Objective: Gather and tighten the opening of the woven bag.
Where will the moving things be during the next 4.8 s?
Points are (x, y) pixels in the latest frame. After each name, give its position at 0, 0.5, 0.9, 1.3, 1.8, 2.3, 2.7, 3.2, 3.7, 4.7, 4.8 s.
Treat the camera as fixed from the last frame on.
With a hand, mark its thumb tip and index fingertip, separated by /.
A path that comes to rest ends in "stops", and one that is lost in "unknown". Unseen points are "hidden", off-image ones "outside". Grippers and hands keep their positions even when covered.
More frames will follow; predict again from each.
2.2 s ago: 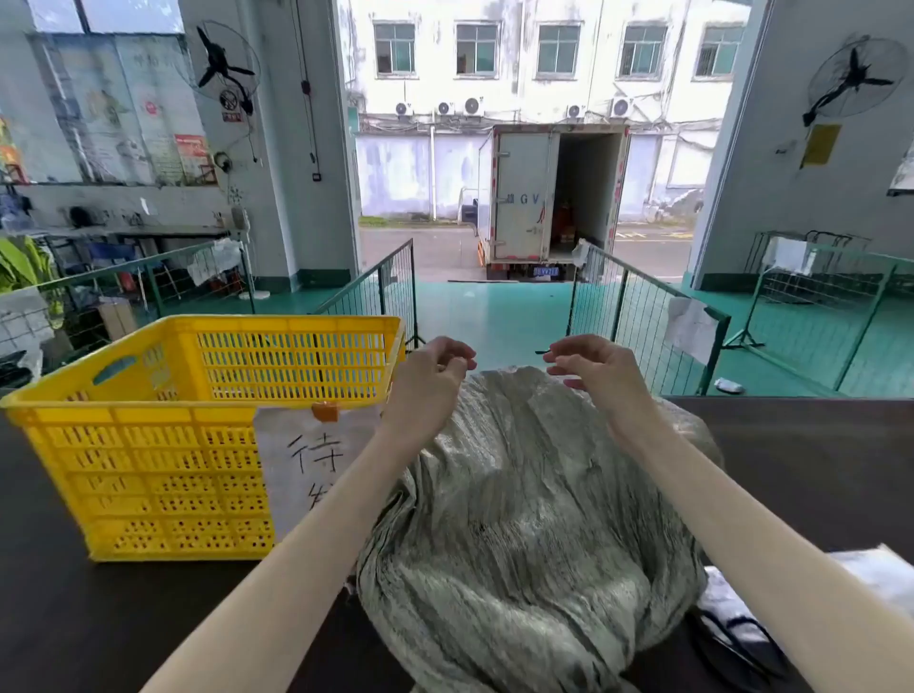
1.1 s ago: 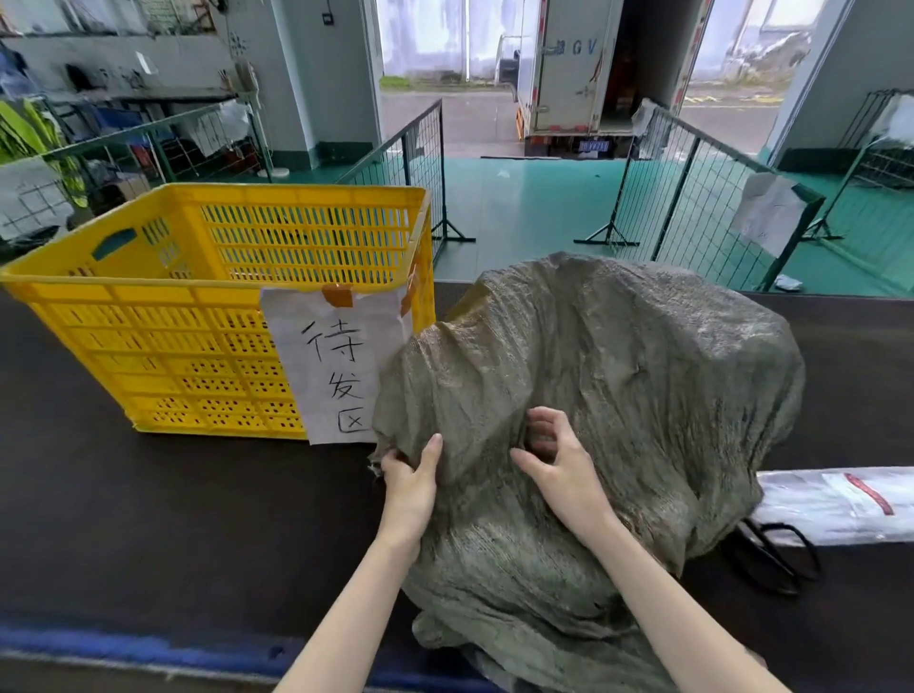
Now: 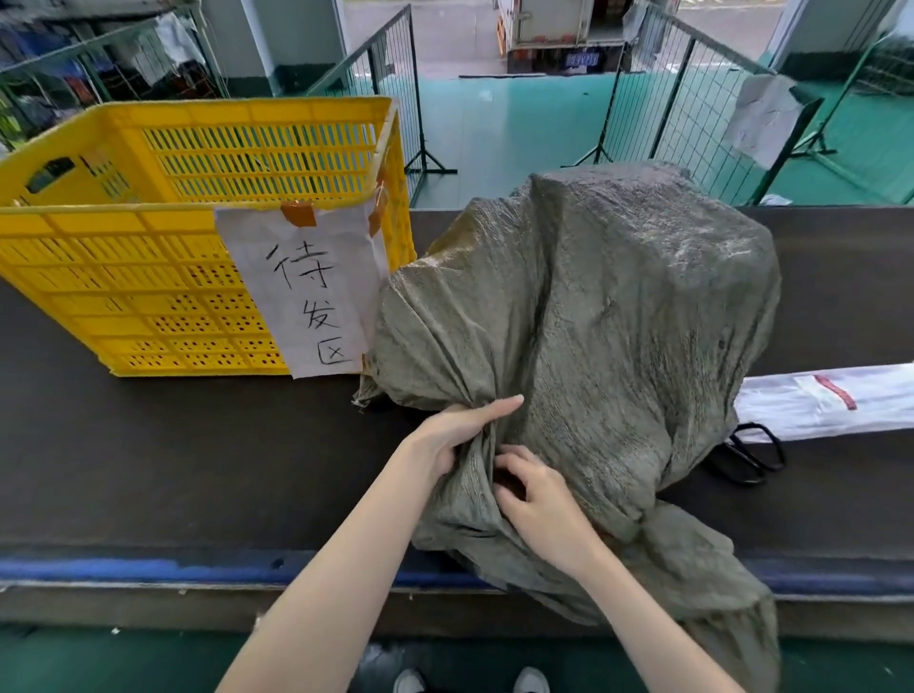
gray-green woven bag: (571, 393) (564, 383) (561, 374) (564, 368) (557, 360) (562, 359) (559, 362) (555, 361) (549, 342) (534, 337) (527, 335)
left hand: (531, 398)/(509, 415) (501, 409)/(506, 423) (485, 405)/(475, 401) (513, 379)/(524, 401) (528, 387)/(526, 377) (520, 393)/(516, 386) (559, 391)/(558, 387) (562, 398)/(551, 397) (556, 366)/(539, 365) (552, 384)/(536, 392) (538, 364)/(535, 364)
right hand: (490, 480)/(476, 460) (538, 458)/(526, 438) (530, 440)/(569, 392) (510, 474)/(500, 430) (535, 448)/(525, 427) (586, 422)/(610, 405) (540, 443)/(547, 414) (564, 450)/(559, 444) (616, 360)/(628, 364) (600, 355)/(621, 346) (589, 362)/(609, 366)

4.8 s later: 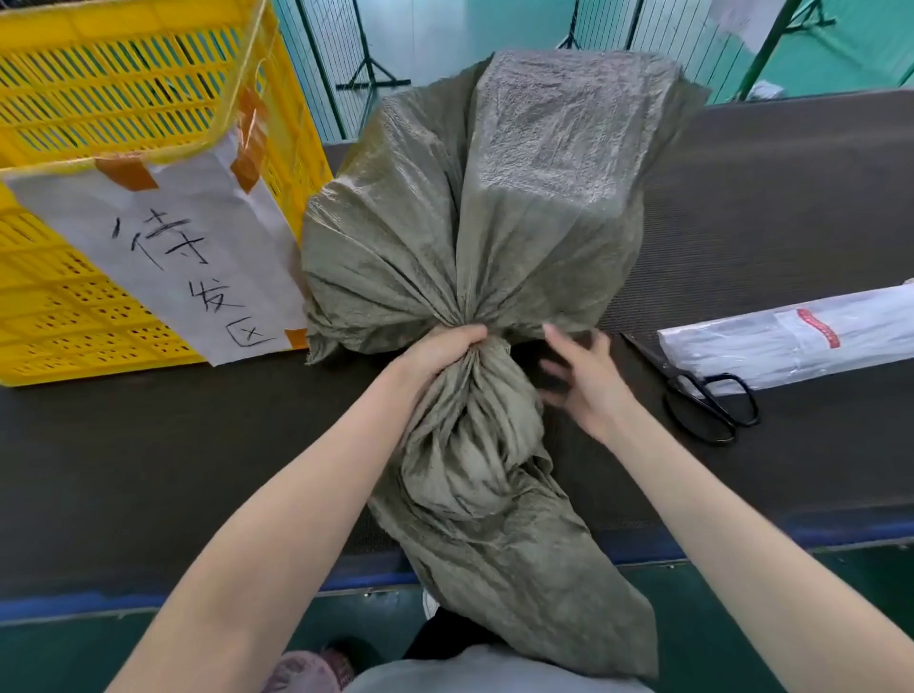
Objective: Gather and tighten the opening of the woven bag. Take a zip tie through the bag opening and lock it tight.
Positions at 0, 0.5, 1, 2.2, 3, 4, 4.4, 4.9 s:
gray-green woven bag: (468, 300) (485, 273) (487, 295) (482, 298) stops
left hand: (484, 332)/(483, 329) (493, 280)/(518, 290) (502, 322)/(502, 317) (489, 337)/(479, 316) stops
right hand: (540, 329)/(567, 326) (495, 408)/(489, 399) (533, 428)/(563, 390) (691, 359)/(689, 360) (689, 366)/(681, 346) (696, 332)/(692, 333) (675, 316)/(680, 325) (642, 310)/(644, 317)

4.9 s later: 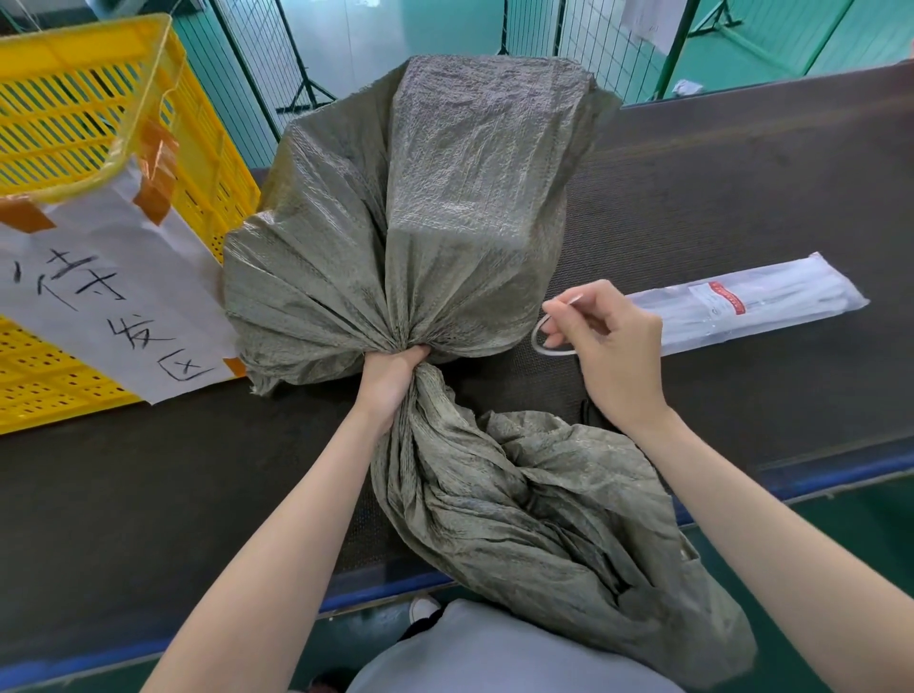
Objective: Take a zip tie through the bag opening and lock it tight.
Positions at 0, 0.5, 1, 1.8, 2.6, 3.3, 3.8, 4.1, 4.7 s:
gray-green woven bag: (414, 314) (414, 314) (414, 317) (415, 316) (418, 314) (413, 294) stops
white zip tie: (543, 349) (470, 294) (490, 316) (465, 366) (432, 361) (403, 357) (334, 344) (414, 318) (414, 302)
left hand: (428, 346)/(419, 327) (429, 352)/(425, 333) (428, 361)/(419, 340) (429, 363)/(429, 351) (426, 338)/(410, 351) (295, 337)/(294, 348) (254, 282)/(247, 298) (279, 258)/(274, 273) (338, 274)/(340, 269)
right hand: (552, 304)/(554, 311) (490, 179)/(515, 213) (467, 255)/(486, 279) (464, 362)/(471, 388) (427, 371)/(442, 378) (468, 343)/(482, 345) (439, 298)/(428, 302) (420, 301)/(406, 298) (405, 265)/(393, 269)

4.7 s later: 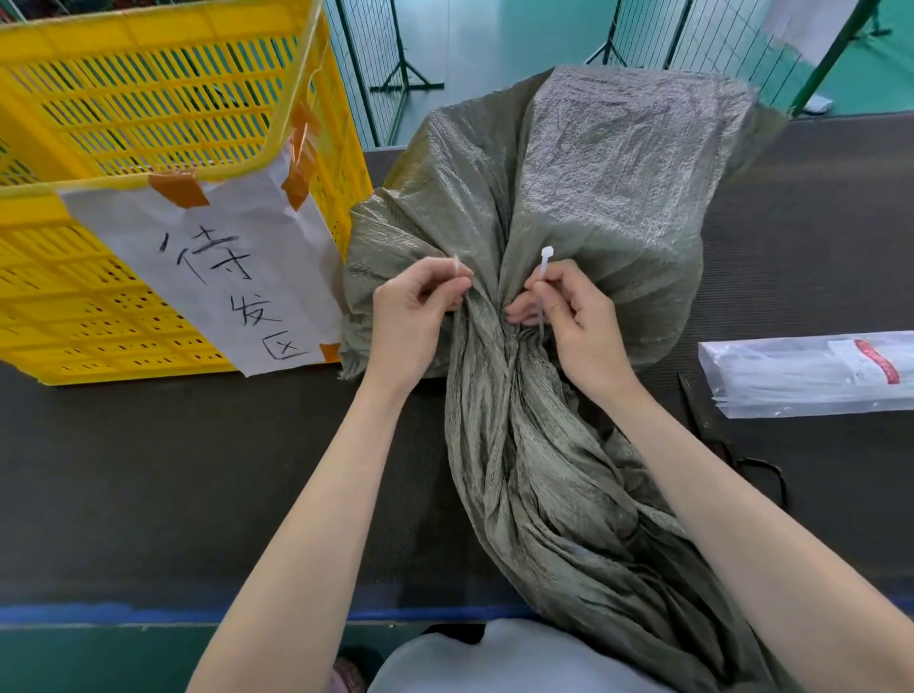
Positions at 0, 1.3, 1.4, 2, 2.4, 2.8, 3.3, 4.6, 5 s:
white zip tie: (541, 326) (507, 277) (500, 282) (498, 285) (490, 290) (481, 291) (482, 307) (502, 303) (527, 311)
left hand: (464, 284)/(468, 279) (461, 277)/(469, 311) (462, 277)/(470, 311) (466, 277)/(470, 309) (466, 279)/(476, 302) (464, 288)/(466, 281) (453, 321)/(466, 301) (494, 310)/(498, 303) (519, 309)/(515, 309)
right hand: (538, 285)/(527, 288) (522, 282)/(523, 313) (520, 286)/(521, 316) (513, 291)/(516, 319) (502, 294)/(516, 324) (484, 302)/(504, 332) (493, 303)/(505, 332) (516, 315)/(512, 322) (531, 286)/(541, 326)

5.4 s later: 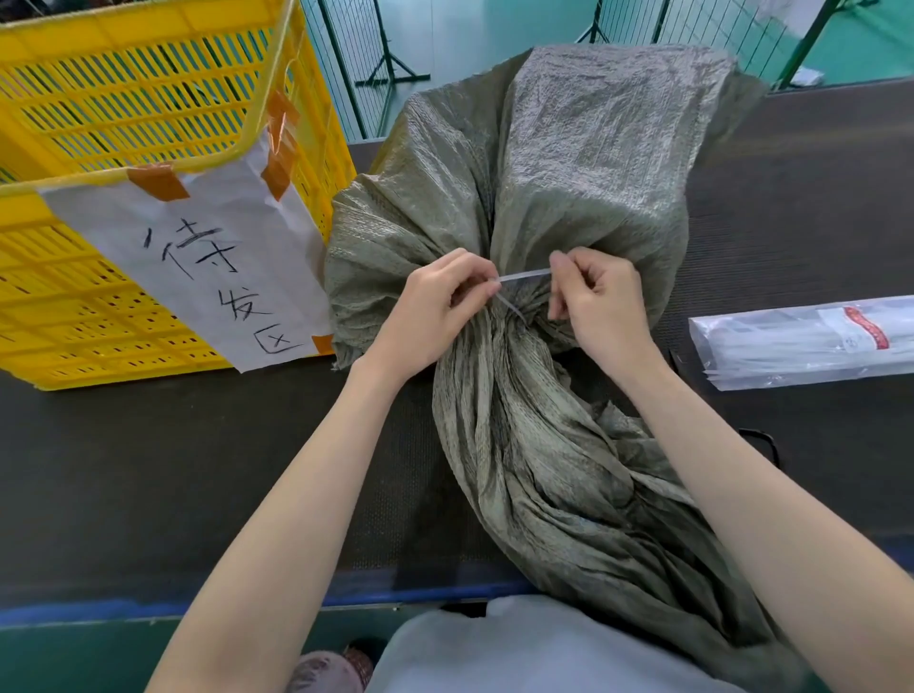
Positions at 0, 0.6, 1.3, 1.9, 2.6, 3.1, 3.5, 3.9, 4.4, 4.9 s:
gray-green woven bag: (503, 286) (503, 286) (546, 289) (534, 271) (529, 284) (529, 315) (543, 296) (539, 303) (540, 321) (540, 321)
white zip tie: (511, 279) (508, 290) (596, 305) (588, 278) (613, 288) (616, 318) (626, 286) (620, 285) (626, 304) (623, 311)
black scissors: (735, 433) (735, 433) (735, 433) (735, 433) (735, 433) (735, 433) (735, 433) (735, 433) (715, 421) (728, 435)
left hand: (494, 282)/(493, 284) (468, 298)/(468, 299) (561, 324)/(557, 325) (527, 287)/(526, 290) (512, 312)/(517, 315) (511, 355)/(514, 356) (531, 326)/(533, 328) (534, 338)/(531, 340) (530, 353)/(531, 353) (526, 362)/(530, 362)
right hand: (556, 253)/(555, 300) (624, 268)/(616, 308) (625, 243)/(629, 289) (560, 265)/(566, 310) (628, 258)/(635, 315) (631, 288)/(641, 336) (639, 257)/(640, 303) (598, 322)/(606, 321) (721, 436)/(722, 423) (723, 458)/(740, 460)

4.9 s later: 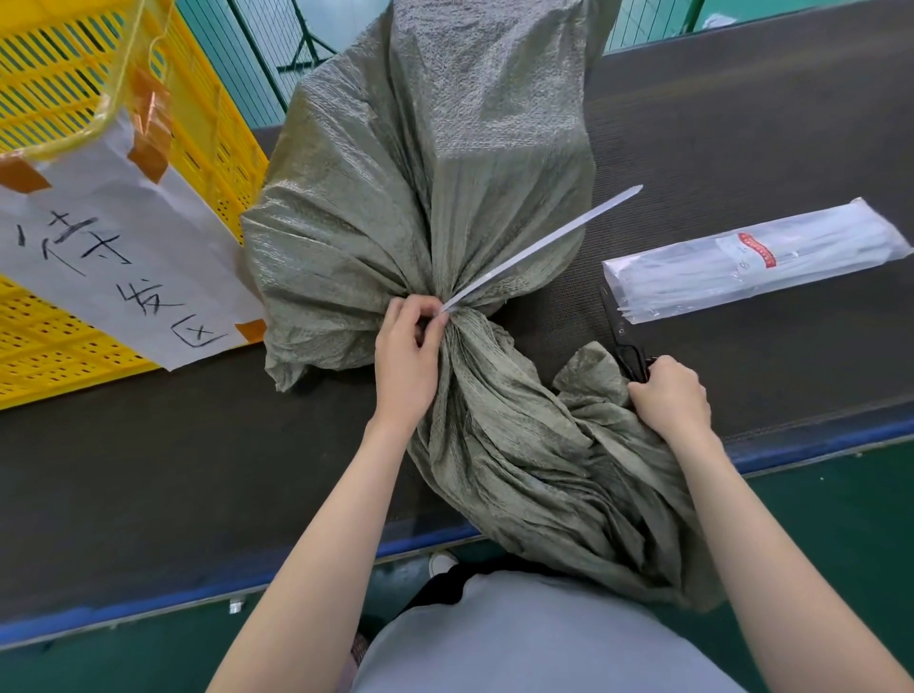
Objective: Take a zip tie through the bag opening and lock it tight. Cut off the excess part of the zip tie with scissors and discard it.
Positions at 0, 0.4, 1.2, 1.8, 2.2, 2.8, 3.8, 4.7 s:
white zip tie: (521, 256) (494, 225) (398, 233) (375, 236) (322, 283) (318, 291) (320, 296) (322, 340)
black scissors: (633, 360) (643, 301) (647, 271) (638, 306) (559, 252) (531, 220) (548, 297) (514, 344)
left hand: (439, 317)/(443, 316) (437, 307)/(441, 311) (428, 310)/(437, 311) (425, 309)/(434, 314) (419, 310)/(431, 312) (419, 312)/(431, 313) (419, 312)/(433, 311) (329, 332)/(338, 326)
right hand: (638, 384)/(654, 385) (640, 334)/(670, 324) (642, 292)/(669, 279) (632, 312)/(652, 302) (603, 248)/(581, 220) (540, 224)/(540, 199) (544, 279)/(561, 277) (506, 372)/(542, 342)

